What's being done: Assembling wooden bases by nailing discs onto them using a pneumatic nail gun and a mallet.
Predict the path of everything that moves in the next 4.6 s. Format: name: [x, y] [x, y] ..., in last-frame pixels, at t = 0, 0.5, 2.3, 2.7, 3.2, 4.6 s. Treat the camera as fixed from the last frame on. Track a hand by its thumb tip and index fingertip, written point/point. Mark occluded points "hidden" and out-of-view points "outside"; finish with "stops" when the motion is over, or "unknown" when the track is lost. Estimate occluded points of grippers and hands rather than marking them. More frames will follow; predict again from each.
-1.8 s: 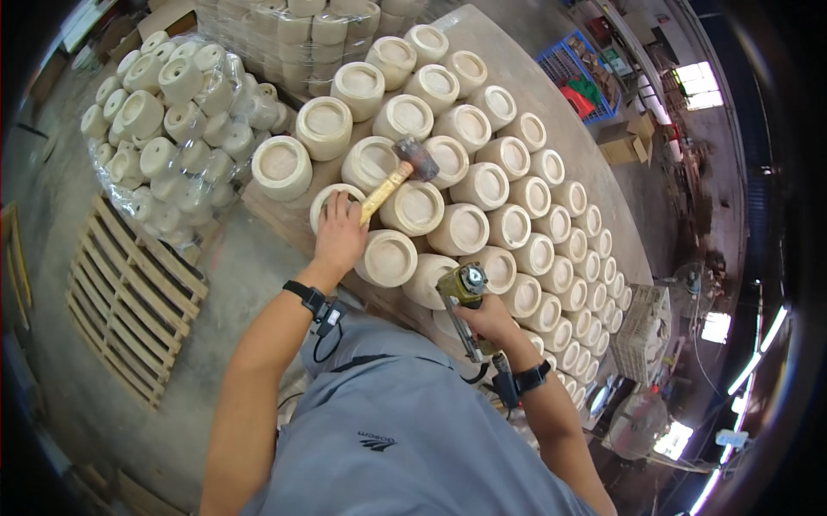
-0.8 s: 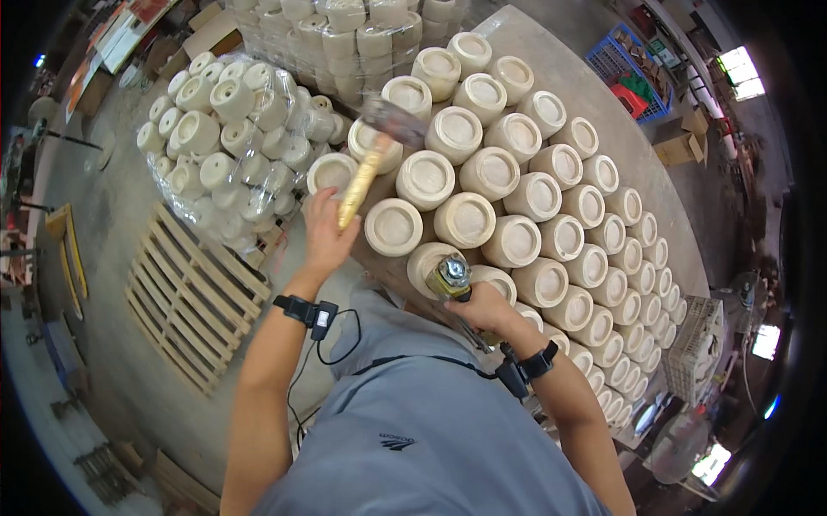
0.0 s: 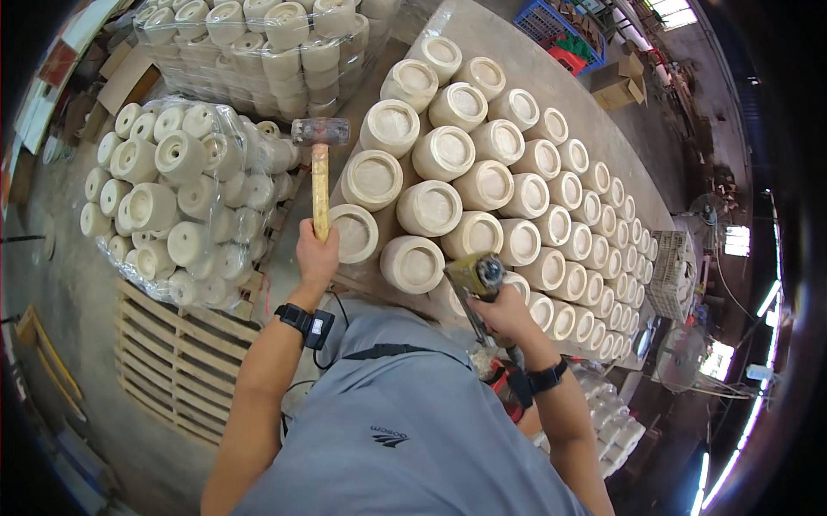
wooden-handled mallet: [319, 161] [334, 176] [337, 181] stops
yellow pneumatic nail gun: [478, 288] [458, 267] [411, 237] [395, 260] [408, 221] [405, 193]
left hand: [334, 228]/[319, 224] [343, 241]/[325, 237] [353, 238]/[334, 236] [355, 238]/[336, 238] [349, 240]/[333, 242] [349, 241]/[331, 239]
right hand: [468, 302]/[478, 301] [450, 278]/[457, 275] [402, 251]/[414, 254] [390, 281]/[404, 274] [397, 242]/[409, 246] [397, 210]/[418, 224]

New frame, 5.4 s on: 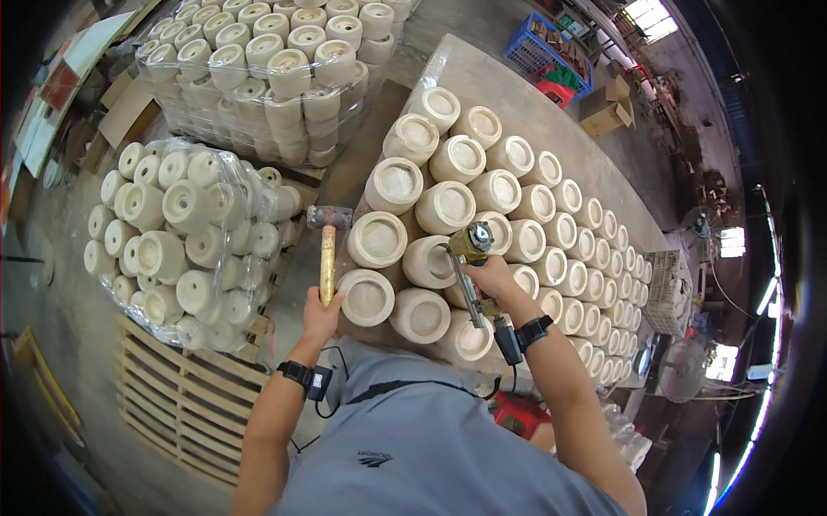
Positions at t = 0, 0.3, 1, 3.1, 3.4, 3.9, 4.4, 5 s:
wooden-handled mallet: [328, 239] [326, 237] [324, 252] [371, 257] [368, 256] [365, 258] [360, 259] [351, 252]
yellow pneumatic nail gun: [472, 255] [470, 252] [458, 273] [494, 300] [537, 288] [533, 289] [521, 300] [565, 305]
left hand: [342, 294]/[327, 295] [338, 290]/[325, 293] [320, 318]/[310, 311] [374, 278]/[354, 238] [366, 274]/[350, 241] [361, 277]/[349, 248] [356, 277]/[345, 248] [346, 274]/[337, 245]
right hand: [463, 267]/[471, 279] [462, 266]/[470, 277] [453, 288]/[461, 294] [489, 315]/[493, 323] [529, 299]/[531, 307] [524, 299]/[528, 309] [519, 315]/[523, 323] [556, 314]/[555, 324]

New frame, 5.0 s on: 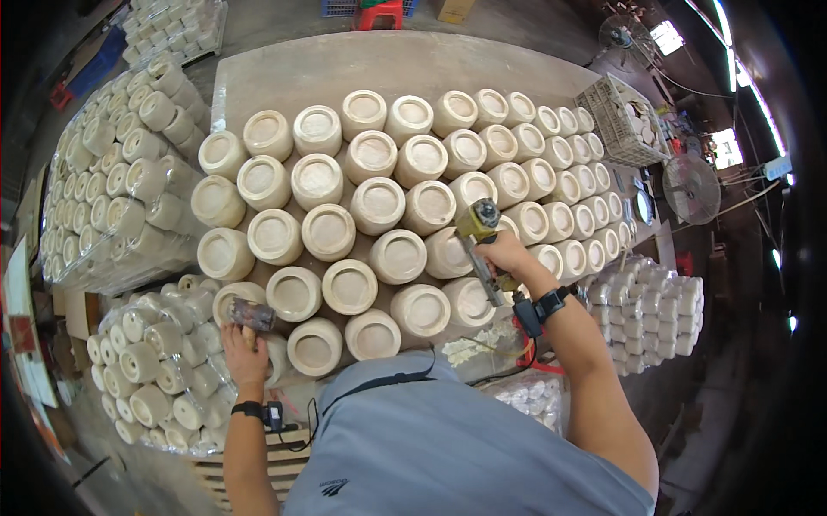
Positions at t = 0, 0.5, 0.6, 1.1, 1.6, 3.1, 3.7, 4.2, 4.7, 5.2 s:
wooden-handled mallet: [249, 321] [249, 324] [248, 322] [248, 327] [251, 335] [252, 336] [253, 343] [257, 341] [259, 345] [263, 351]
yellow pneumatic nail gun: [482, 233] [481, 239] [483, 239] [488, 218] [458, 192] [482, 167] [454, 144] [453, 162] [453, 150] [444, 100]
left hand: [258, 341]/[236, 324] [256, 342]/[236, 326] [255, 341]/[235, 326] [256, 344]/[235, 328] [258, 351]/[237, 335] [257, 355]/[237, 338] [260, 359]/[237, 344] [263, 358]/[241, 345] [263, 361]/[241, 347] [266, 366]/[244, 353]
right hand: [476, 251]/[484, 261] [479, 254]/[488, 263] [481, 254]/[490, 264] [487, 233]/[495, 243] [459, 206]/[470, 215] [479, 182]/[486, 188] [453, 157]/[461, 164] [452, 177]/[461, 181] [452, 164]/[463, 169] [440, 109]/[447, 112]

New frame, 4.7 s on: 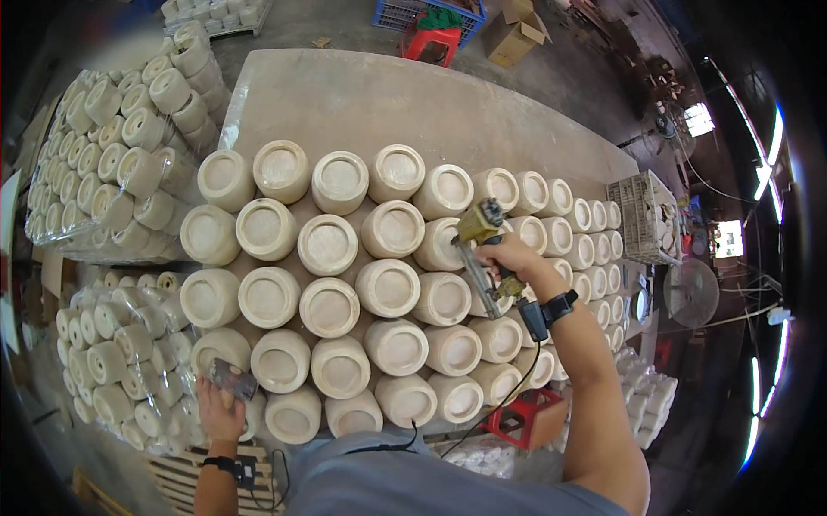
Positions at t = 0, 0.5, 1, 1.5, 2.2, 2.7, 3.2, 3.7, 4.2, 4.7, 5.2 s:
yellow pneumatic nail gun: [482, 239] [486, 174] [482, 197] [480, 190] [430, 150] [434, 151] [431, 166] [440, 202] [442, 212] [430, 228] [443, 258]
right hand: [477, 254]/[487, 263] [478, 182]/[485, 188] [477, 211]/[485, 217] [476, 203]/[484, 210] [425, 162]/[433, 169] [426, 165]/[435, 173] [428, 184]/[435, 186] [436, 214]/[447, 220] [434, 227]/[443, 234] [431, 246]/[440, 254] [435, 272]/[447, 280]

